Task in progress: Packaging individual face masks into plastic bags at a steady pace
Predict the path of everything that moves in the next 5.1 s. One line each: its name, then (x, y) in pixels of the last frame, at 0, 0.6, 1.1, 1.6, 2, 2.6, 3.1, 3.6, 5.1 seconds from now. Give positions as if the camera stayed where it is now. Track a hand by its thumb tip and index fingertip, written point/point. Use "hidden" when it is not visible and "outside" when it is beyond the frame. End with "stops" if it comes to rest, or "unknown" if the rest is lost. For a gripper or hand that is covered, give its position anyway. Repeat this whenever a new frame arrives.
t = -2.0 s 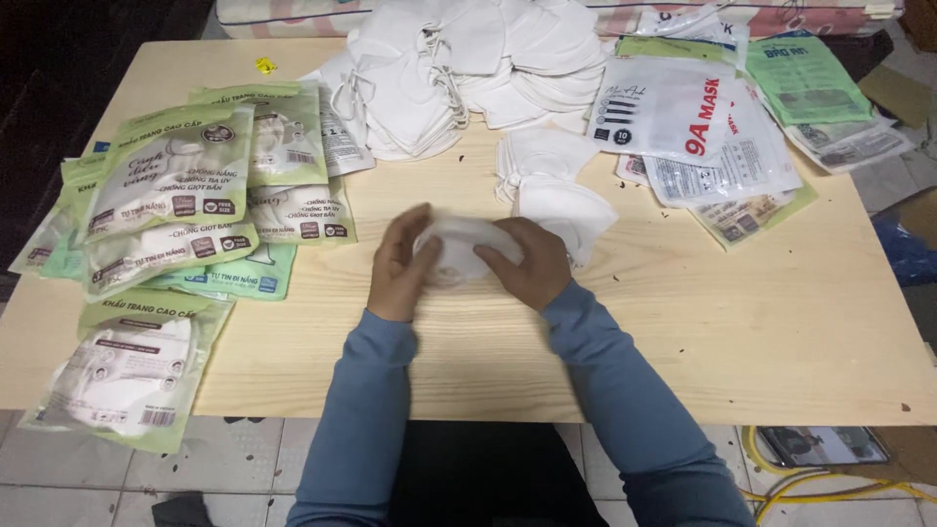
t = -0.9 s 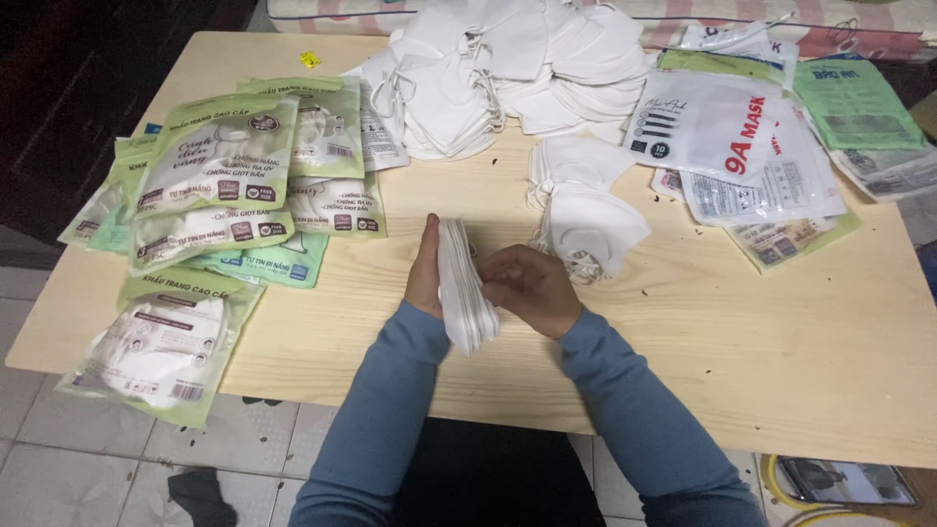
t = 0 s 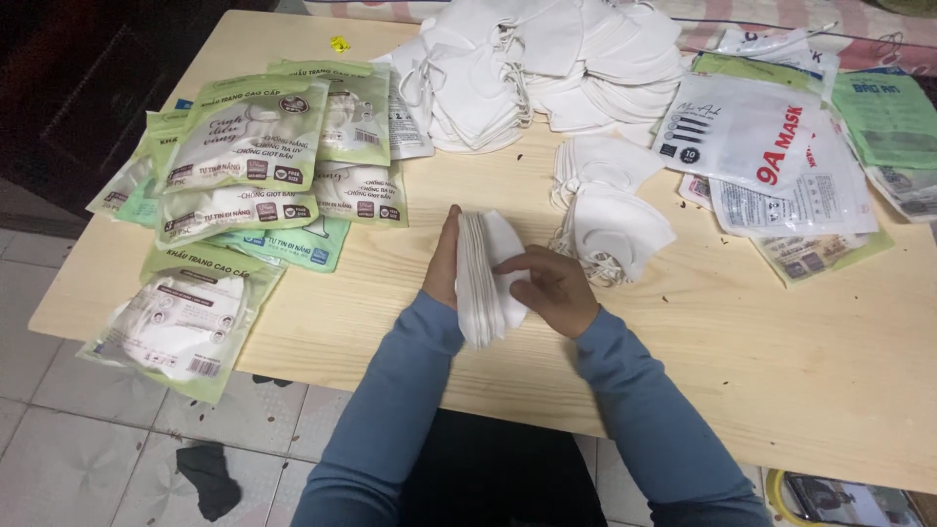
left hand: (463, 208)/(496, 217) (468, 207)/(502, 224) (475, 203)/(508, 215) (472, 206)/(492, 236) (472, 212)/(497, 221) (476, 212)/(496, 219) (475, 213)/(494, 219) (472, 216)/(487, 217) (483, 208)/(503, 215)
right hand: (509, 282)/(498, 267) (506, 288)/(502, 255) (511, 273)/(507, 230) (502, 289)/(502, 258) (509, 272)/(518, 223) (517, 266)/(505, 247) (522, 267)/(511, 245) (519, 273)/(510, 246) (509, 274)/(508, 237)

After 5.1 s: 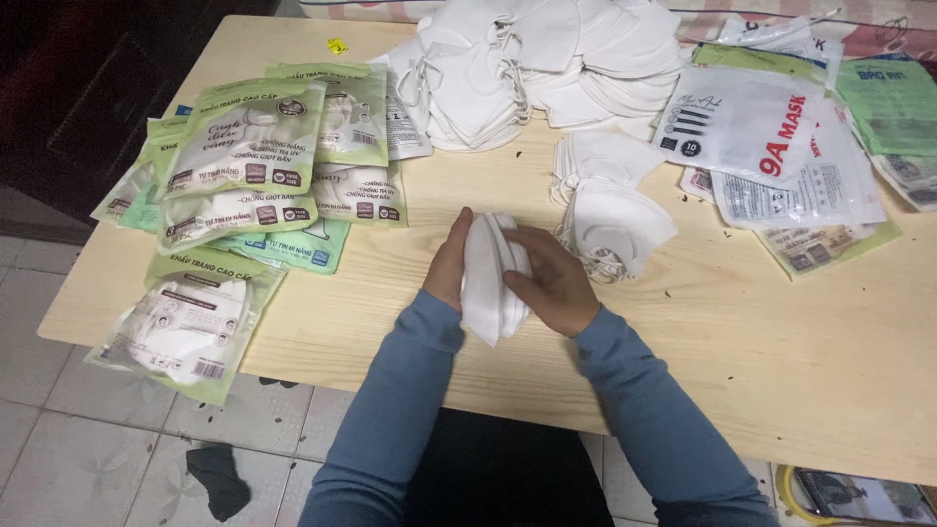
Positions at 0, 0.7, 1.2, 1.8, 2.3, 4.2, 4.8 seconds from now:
stack of white face masks: (492, 275) (491, 274) (497, 274) (498, 233) (509, 249) (678, 250) (591, 391)
white 9A MASK plastic bag: (739, 122) (739, 122) (739, 122) (739, 122) (739, 122) (747, 207) (458, 313)
left hand: (480, 207)/(501, 213) (479, 206)/(504, 216) (464, 211)/(459, 218) (493, 253)/(482, 225) (506, 317)/(493, 231) (535, 257)/(549, 270) (404, 300)/(385, 265)
right hand: (507, 273)/(505, 235) (504, 280)/(501, 249) (509, 266)/(520, 226) (531, 252)/(541, 218) (525, 264)/(533, 244) (668, 298)/(677, 272) (583, 414)/(591, 396)

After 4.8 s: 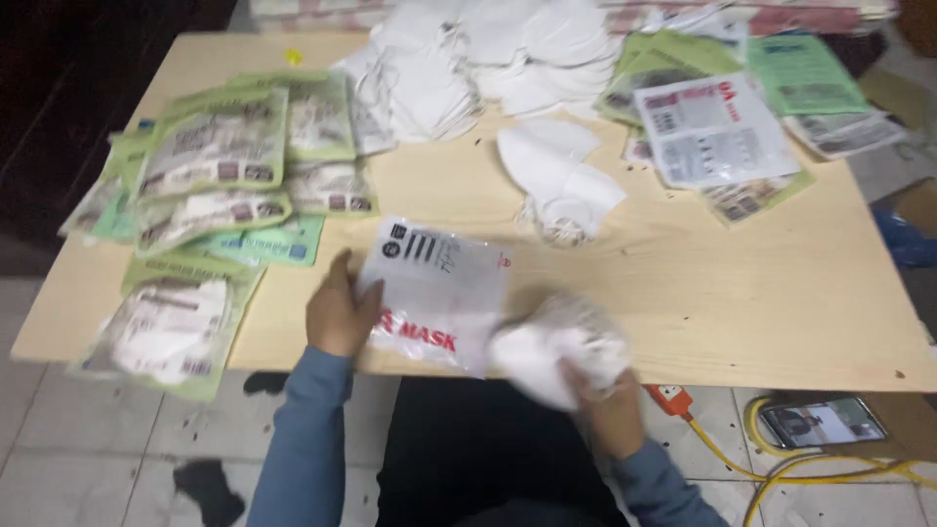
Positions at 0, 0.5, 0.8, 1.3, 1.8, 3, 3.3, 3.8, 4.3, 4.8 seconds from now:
stack of white face masks: (564, 348) (614, 285) (609, 286) (604, 284) (494, 309) (445, 339) (449, 351) (474, 370) hidden hidden
white 9A MASK plastic bag: (435, 293) (400, 297) (398, 289) (398, 285) (439, 307) (444, 333) (440, 344) (447, 371) (329, 361) (317, 346)
left hand: (382, 283)/(360, 253) (478, 327)/(467, 286) (466, 308)/(458, 282) (443, 313)/(444, 290) (485, 314)/(477, 288) (522, 365)/(525, 358) (523, 395)/(552, 359) (404, 368)/(358, 319) (295, 374)/(284, 362) (306, 397)/(280, 387)
right hand: (559, 370)/(565, 353) (604, 298)/(625, 275) (601, 298)/(618, 274) (596, 298)/(616, 274) (509, 312)/(496, 282) (472, 336)/(469, 301) (440, 342)/(437, 311) (423, 336)/(417, 314) (452, 322)/(450, 308) (392, 402)/(350, 367)

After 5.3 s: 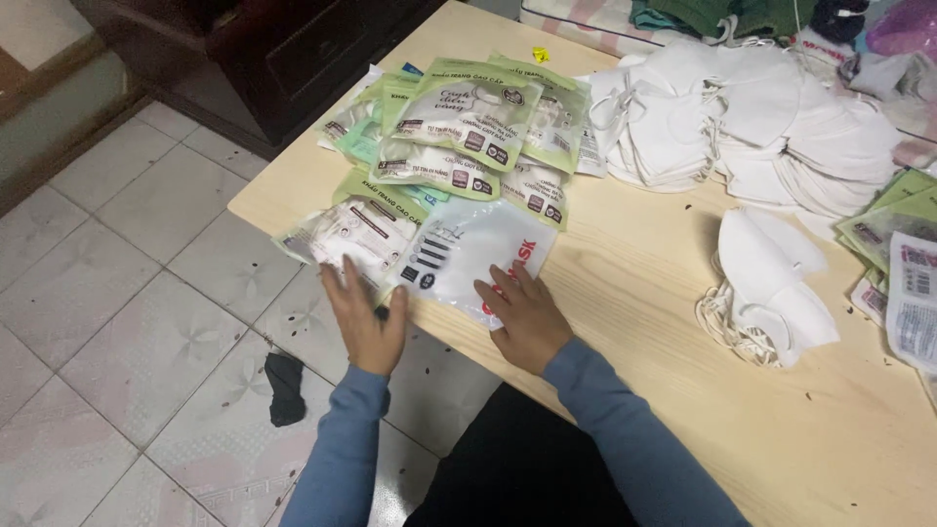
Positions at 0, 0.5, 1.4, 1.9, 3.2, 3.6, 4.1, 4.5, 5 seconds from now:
white 9A MASK plastic bag: (477, 259) (467, 234) (507, 226) stops
white folded face mask: hidden (781, 305) (734, 256) (726, 285) (679, 271) hidden hidden hidden hidden
white folded face mask: hidden hidden hidden (808, 301) (773, 293) (701, 299) (708, 300) (694, 271) (676, 290)
white folded face mask: hidden hidden hidden hidden hidden outside outside outside (882, 282)
left hand: (403, 286)/(343, 253) (419, 245)/(367, 210) (701, 242)/(685, 208) (701, 235)/(702, 224) (659, 238)/(669, 237) (692, 249)/(707, 252) (714, 253)/(726, 255) (679, 228)/(687, 224) (662, 248)/(672, 249)
right hand: (500, 327)/(479, 286) (493, 315)/(490, 254) (713, 285)/(759, 253) (740, 287)/(737, 319) (838, 296)/(851, 293) (748, 296)/(754, 290) (742, 292)/(751, 286) (802, 293)/(810, 286) (771, 307)/(800, 297)

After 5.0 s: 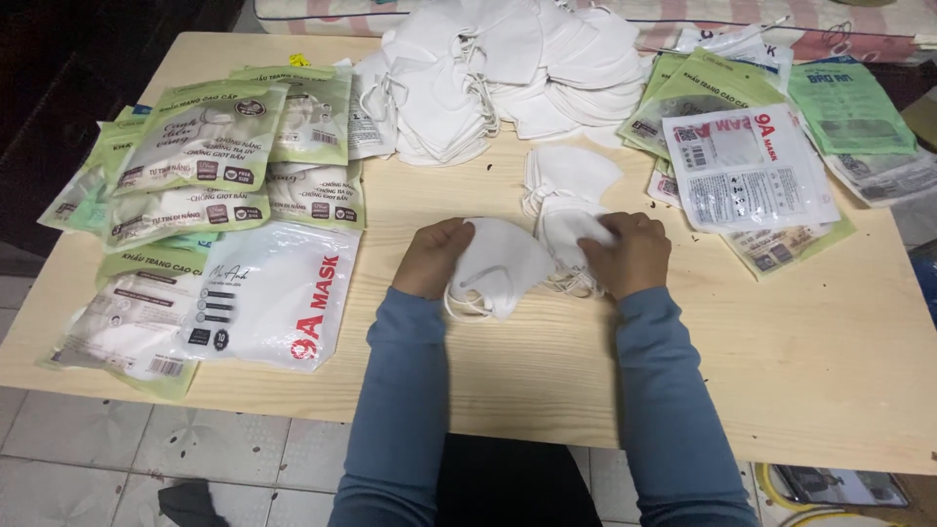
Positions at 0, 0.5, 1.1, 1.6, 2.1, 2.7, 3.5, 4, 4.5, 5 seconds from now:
white folded face mask: (501, 262) (480, 256) hidden hidden hidden hidden hidden hidden hidden hidden
white folded face mask: (575, 234) (524, 258) (518, 254) (492, 244) (490, 253) hidden hidden hidden hidden hidden
white folded face mask: hidden (590, 222) (590, 222) (590, 222) (569, 229) (509, 264) (495, 246) (500, 255) (485, 250) hidden
white folded face mask: hidden hidden hidden hidden hidden (577, 221) (577, 221) (574, 231) (551, 254) (517, 264)
left hand: (469, 229)/(480, 225) (477, 219)/(491, 212) (494, 220)/(510, 211) (447, 213)/(459, 201) (453, 224)/(465, 216) (473, 223)/(485, 217) (458, 221)/(464, 212) (468, 227)/(475, 218) (470, 225)/(481, 215) (489, 226)/(504, 214)
right hand: (587, 239)/(606, 220) (540, 252)/(556, 232) (520, 248)/(536, 239) (593, 220)/(619, 198) (596, 221)/(608, 206) (560, 237)/(564, 229) (592, 224)/(616, 203) (594, 234)/(617, 205) (585, 226)/(594, 217) (549, 240)/(556, 234)

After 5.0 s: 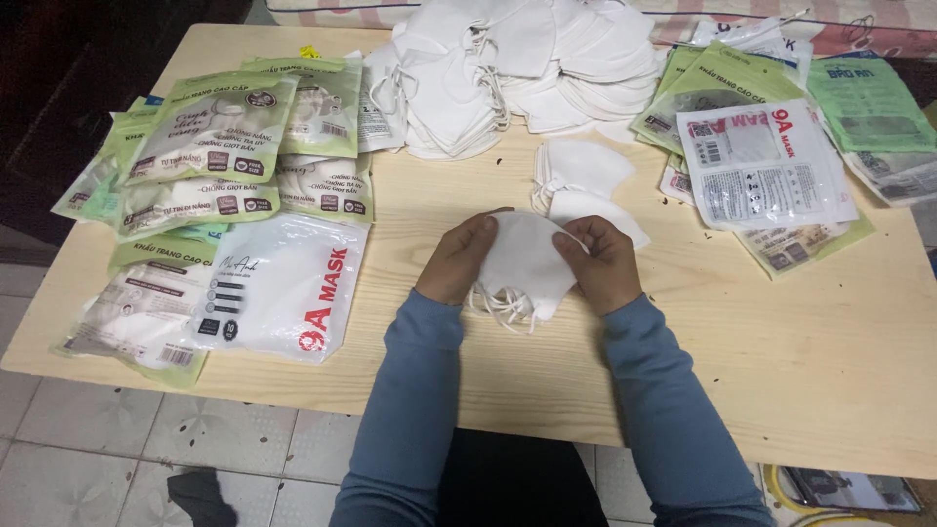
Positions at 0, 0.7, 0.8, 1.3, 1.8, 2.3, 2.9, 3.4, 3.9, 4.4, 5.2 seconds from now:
white folded face mask: (524, 262) (505, 250) (505, 250) (507, 249) hidden hidden hidden hidden hidden hidden hidden
white folded face mask: (600, 212) (600, 212) (584, 225) (596, 214) (531, 252) (510, 257) (502, 265) (490, 262) hidden hidden hidden
white folded face mask: hidden hidden hidden hidden hidden (576, 227) (580, 233) (559, 254) (525, 274) (525, 273) hidden
white folded face mask: hidden hidden hidden hidden hidden hidden hidden hidden (590, 218) (581, 230) (552, 259)
left hand: (497, 224)/(512, 211) (473, 221)/(476, 199) (470, 224)/(466, 185) (476, 215)/(489, 211) (463, 197)/(493, 214) (474, 219)/(480, 216) (482, 227)/(488, 227) (484, 226)/(492, 229) (503, 237)/(509, 236) (500, 235)/(503, 231) (489, 229)/(500, 226)
right hand: (557, 238)/(564, 233) (598, 237)/(628, 198) (604, 233)/(624, 203) (639, 204)/(646, 201) (572, 232)/(576, 223) (600, 215)/(606, 213) (608, 226)/(620, 210) (592, 226)/(600, 218) (558, 241)/(563, 235) (593, 237)/(618, 209) (590, 229)/(600, 223)

